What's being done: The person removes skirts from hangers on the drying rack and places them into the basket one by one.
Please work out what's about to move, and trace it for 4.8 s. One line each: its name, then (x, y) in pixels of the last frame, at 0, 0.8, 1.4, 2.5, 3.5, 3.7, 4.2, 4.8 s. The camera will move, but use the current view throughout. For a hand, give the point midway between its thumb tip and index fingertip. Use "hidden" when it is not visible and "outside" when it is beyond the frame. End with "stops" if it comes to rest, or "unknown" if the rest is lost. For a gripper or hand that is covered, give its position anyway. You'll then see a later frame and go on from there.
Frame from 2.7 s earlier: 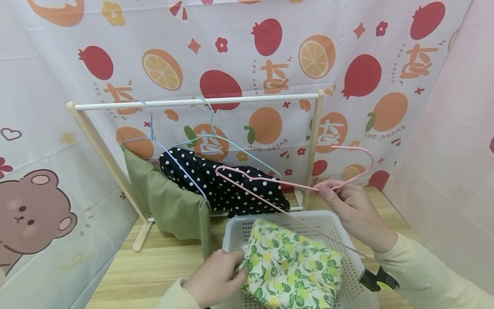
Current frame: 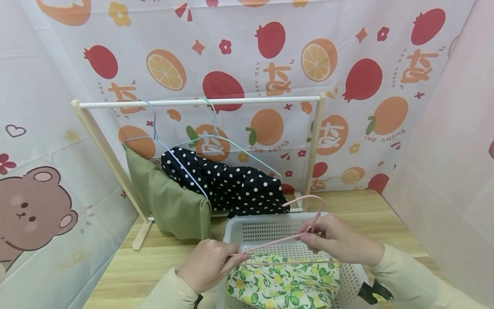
pink wire hanger: (297, 240) (291, 232) (291, 233) (326, 217) (348, 182) (352, 176) (335, 153) (316, 141)
left hand: (226, 263) (211, 263) (209, 262) (216, 264) (219, 288) stops
right hand: (288, 240) (317, 235) (335, 247) (377, 239) unknown

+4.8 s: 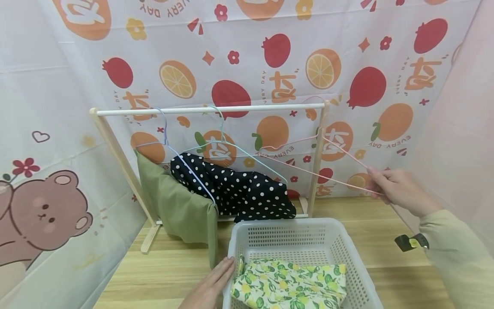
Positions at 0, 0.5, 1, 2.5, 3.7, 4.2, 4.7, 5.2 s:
pink wire hanger: (320, 146) (317, 149) (315, 148) (309, 145) stops
mint green wire hanger: (224, 149) (224, 149) (224, 149) (224, 149) (223, 146) (223, 146) (223, 144) (233, 139)
right hand: (359, 184) (349, 185) (349, 176) (268, 154) (216, 144) (208, 146) (211, 143) (219, 137)

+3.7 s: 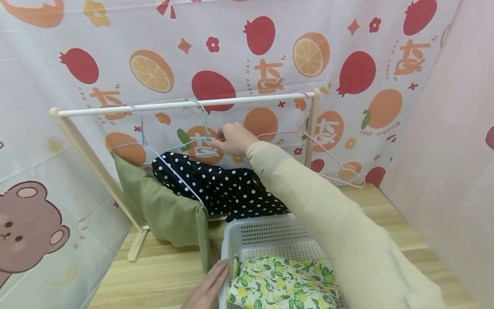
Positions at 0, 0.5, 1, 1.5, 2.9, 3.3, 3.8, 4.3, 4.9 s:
mint green wire hanger: (208, 143) (207, 143) (208, 141) (219, 135) (279, 127) (300, 131) (316, 136) (331, 141) (347, 156)
black polka dot skirt: (222, 188) (219, 188) (219, 188) (227, 184) (271, 190) (284, 196) (295, 204) (308, 214) (313, 229)
right hand: (200, 142) (191, 144) (194, 141) (203, 134) (260, 125) (280, 129) (297, 136) (312, 144) (332, 159)

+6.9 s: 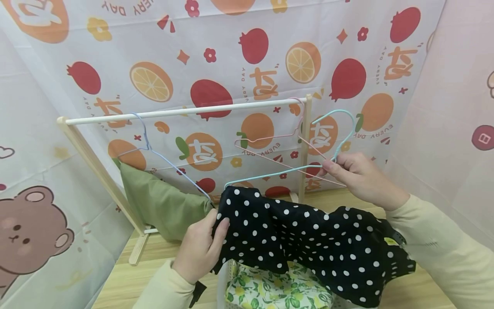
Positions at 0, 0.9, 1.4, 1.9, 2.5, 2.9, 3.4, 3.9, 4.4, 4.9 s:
mint green wire hanger: (326, 167) (327, 170) (323, 175) (315, 179) (312, 182) (307, 183) (312, 173) (320, 167) (318, 174) (317, 177)
black polka dot skirt: (310, 238) (314, 242) (318, 249) (321, 251) (322, 250) (319, 245) (313, 233) (311, 220) (311, 221) (311, 226)
right hand: (312, 170) (313, 172) (309, 178) (301, 182) (297, 185) (293, 184) (300, 174) (309, 173) (303, 176) (300, 182)

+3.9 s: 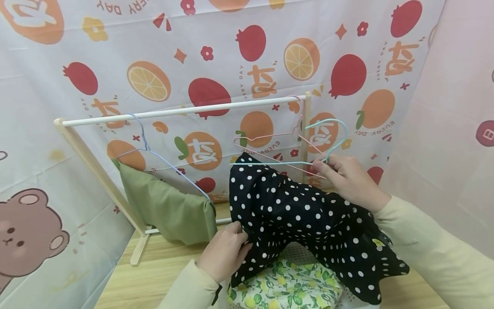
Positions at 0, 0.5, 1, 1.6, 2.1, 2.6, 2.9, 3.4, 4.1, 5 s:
mint green wire hanger: (317, 165) (315, 172) (314, 176) (313, 184) (311, 188) (313, 186) (314, 185) (315, 183) (325, 176) (348, 174)
black polka dot skirt: (309, 219) (309, 219) (308, 225) (307, 230) (306, 236) (305, 237) (305, 238) (305, 239) (306, 238) (303, 235)
left hand: (235, 248) (239, 245) (225, 237) (207, 218) (205, 231) (208, 235) (208, 242) (208, 249) (199, 249) (189, 247)
right hand: (306, 171) (300, 175) (297, 180) (297, 190) (292, 194) (295, 191) (296, 190) (296, 188) (308, 180) (335, 179)

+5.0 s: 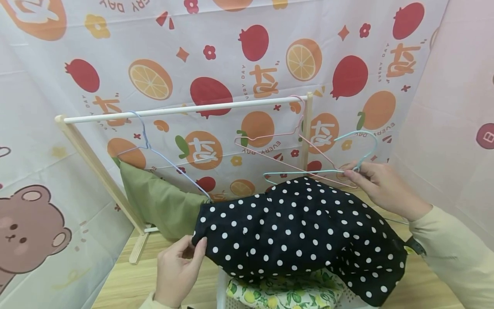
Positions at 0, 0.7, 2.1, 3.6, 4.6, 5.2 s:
mint green wire hanger: (350, 175) (346, 175) (333, 181) (342, 181) (347, 185) (338, 196)
black polka dot skirt: (304, 235) (318, 240) (322, 247) (299, 248) (291, 269) (290, 267)
left hand: (190, 246) (222, 256) (273, 210) (236, 225) (220, 243) (221, 233)
right hand: (336, 180) (336, 183) (315, 186) (324, 182) (330, 185) (324, 198)

